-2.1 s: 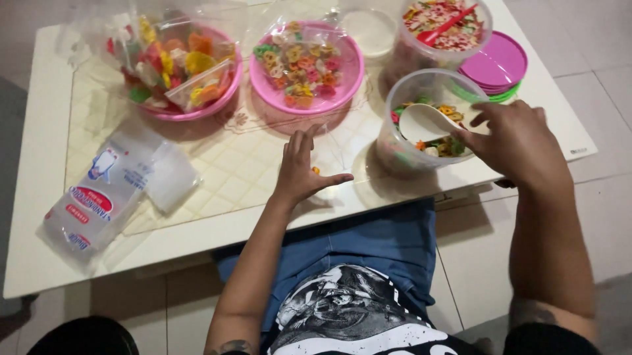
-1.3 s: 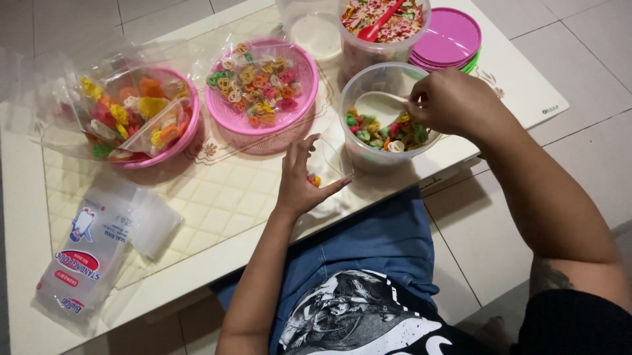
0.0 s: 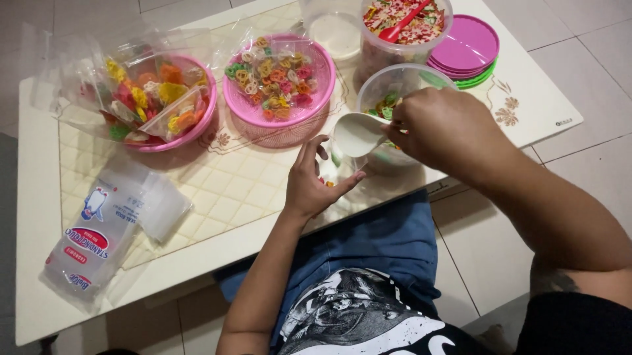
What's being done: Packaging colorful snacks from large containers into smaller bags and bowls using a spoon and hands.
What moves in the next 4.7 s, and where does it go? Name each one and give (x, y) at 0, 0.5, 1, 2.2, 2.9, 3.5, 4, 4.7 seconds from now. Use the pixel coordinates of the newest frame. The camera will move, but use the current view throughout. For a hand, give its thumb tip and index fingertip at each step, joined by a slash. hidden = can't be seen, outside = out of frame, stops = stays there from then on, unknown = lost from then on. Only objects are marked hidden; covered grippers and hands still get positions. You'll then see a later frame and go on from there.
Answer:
white plastic spoon: (367, 133) (416, 105) (402, 118) (384, 105) (402, 112) (418, 108) (385, 121) (415, 109)
right hand: (399, 134)/(406, 133) (442, 111)/(449, 104) (429, 119)/(437, 118) (416, 110)/(423, 106) (431, 115)/(439, 113) (444, 111)/(460, 106) (412, 123)/(428, 117) (437, 112)/(451, 106)

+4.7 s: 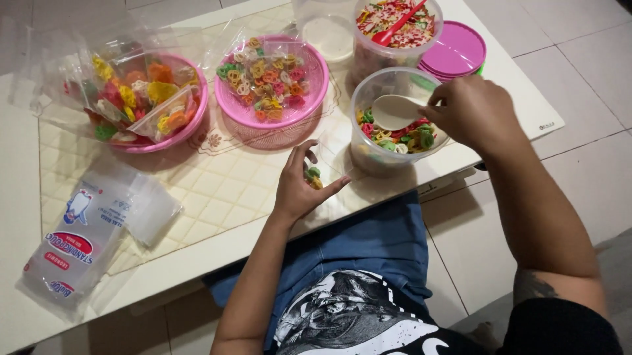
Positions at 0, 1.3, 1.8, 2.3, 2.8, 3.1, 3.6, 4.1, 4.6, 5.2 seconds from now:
white plastic spoon: (405, 110) (369, 123) (397, 116) (391, 123) (400, 117) (404, 117) (400, 126) (383, 120) (406, 113) (403, 128)
small clear bag of colorful snacks: (321, 171) (324, 170) (320, 171) (320, 172) (319, 173) (320, 173) (320, 173) (322, 171) (300, 172) (259, 187)
left hand: (348, 181)/(317, 142) (352, 181)/(319, 140) (347, 180)/(315, 141) (346, 179)/(315, 140) (345, 181)/(313, 142) (345, 182)/(313, 142) (346, 182)/(313, 142) (352, 183)/(315, 134) (318, 178)/(284, 145) (255, 173)/(241, 166)
right hand: (426, 114)/(439, 108) (400, 124)/(405, 122) (424, 116)/(430, 113) (418, 121)/(424, 118) (429, 118)/(437, 119) (426, 122)/(442, 112) (421, 128)/(437, 118) (413, 122)/(421, 112) (430, 123)/(441, 115) (374, 318)/(367, 300)

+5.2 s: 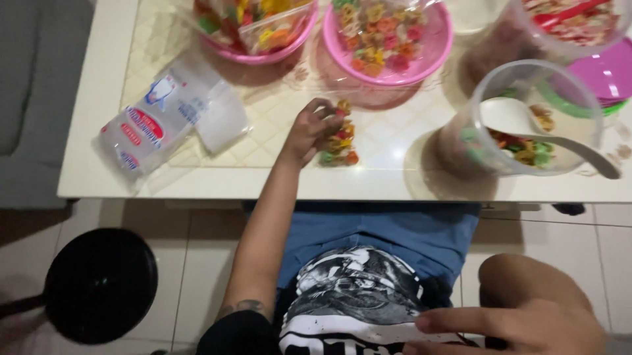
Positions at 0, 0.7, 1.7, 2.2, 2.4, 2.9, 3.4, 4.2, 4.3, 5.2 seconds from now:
small clear bag of colorful snacks: (340, 134) (342, 130) (342, 133) (347, 135) (346, 135) (347, 139) (351, 144) (352, 127) (350, 129) (346, 157)
left hand: (342, 119)/(330, 107) (345, 127)/(339, 108) (349, 127)/(347, 120) (343, 130)/(344, 123) (350, 130)/(347, 123) (347, 121)/(345, 122) (352, 127)/(349, 127) (356, 140)/(345, 128) (354, 138)/(341, 128) (349, 130)/(344, 129)
right hand: (445, 318)/(449, 299) (412, 152)/(414, 155) (331, 148)/(341, 146) (343, 133)/(351, 141) (346, 130)/(350, 141) (341, 138)/(347, 141) (345, 135)/(352, 132) (348, 137)/(358, 124) (350, 137)/(358, 126) (365, 121)/(361, 123)

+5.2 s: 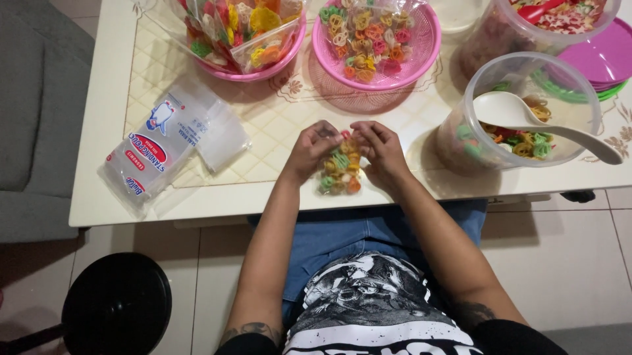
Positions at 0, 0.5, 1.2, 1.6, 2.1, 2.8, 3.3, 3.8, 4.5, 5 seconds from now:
small clear bag of colorful snacks: (341, 163) (340, 167) (341, 169) (341, 172) (341, 173) (344, 173) (347, 176) (346, 177) (342, 169) (336, 167)
left hand: (341, 136)/(337, 135) (334, 124)/(336, 133) (339, 128)/(339, 131) (337, 130)/(338, 132) (337, 132)/(337, 134) (344, 133)/(342, 133) (345, 137)/(342, 136) (345, 139)/(342, 137) (330, 124)/(338, 129) (322, 121)/(332, 125)
right hand: (356, 125)/(353, 128) (352, 128)/(351, 129) (351, 131)/(349, 130) (350, 131)/(350, 132) (349, 134)/(349, 135) (344, 136)/(346, 135) (342, 139)/(345, 137) (342, 141)/(345, 140) (357, 126)/(352, 129) (353, 128)/(349, 127)

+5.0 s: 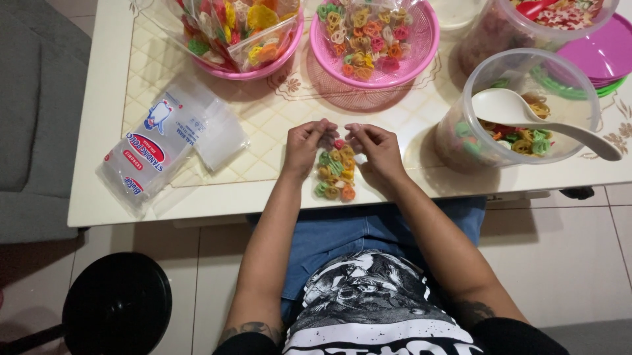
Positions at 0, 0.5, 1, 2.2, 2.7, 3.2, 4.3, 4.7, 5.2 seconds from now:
small clear bag of colorful snacks: (336, 167) (357, 129) (361, 126) (354, 125) (351, 124) (343, 119) (361, 21) (356, 34) (356, 34)
left hand: (321, 120)/(331, 125) (302, 117)/(315, 116) (343, 149)/(344, 131) (341, 144)/(338, 125) (341, 145)/(337, 131) (311, 116)/(309, 105) (298, 113)/(309, 105) (307, 115)/(311, 111) (204, 149)/(191, 139)
right hand: (352, 128)/(348, 127) (356, 140)/(364, 129) (365, 145)/(373, 123) (359, 144)/(366, 121) (352, 141)/(361, 120) (358, 145)/(361, 125) (352, 56)/(369, 22) (326, 102)/(324, 87) (252, 132)/(248, 109)

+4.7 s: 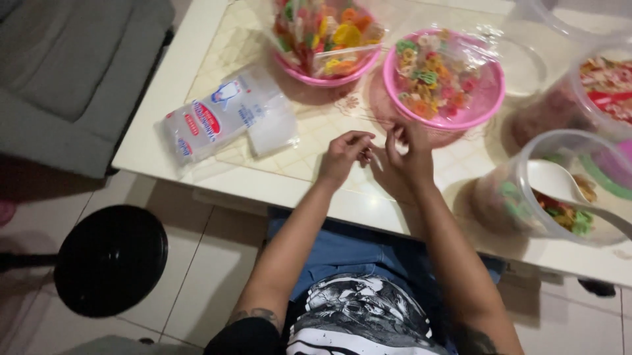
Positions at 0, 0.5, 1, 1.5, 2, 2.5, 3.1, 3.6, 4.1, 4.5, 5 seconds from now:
printed pack of plastic pouches: (217, 113) (217, 113) (213, 118) (209, 118) (195, 113) (187, 110) (188, 109) (193, 111) (200, 111) (204, 112) (207, 113)
left hand: (367, 138)/(371, 136) (266, 140)/(257, 128) (255, 144)/(252, 130) (230, 144)/(214, 108) (199, 127)/(194, 113) (190, 122)/(180, 108) (191, 119)/(185, 107) (202, 120)/(196, 110) (207, 123)/(204, 112) (214, 126)/(210, 113) (220, 128)/(215, 115)
right hand: (390, 132)/(394, 119) (315, 138)/(318, 117) (266, 114)/(252, 94) (251, 88)/(236, 79) (207, 51)/(215, 52) (223, 99)/(216, 64) (221, 93)/(225, 67) (223, 104)/(230, 75) (230, 108)/(239, 88) (245, 138)/(240, 115) (278, 149)/(261, 139)

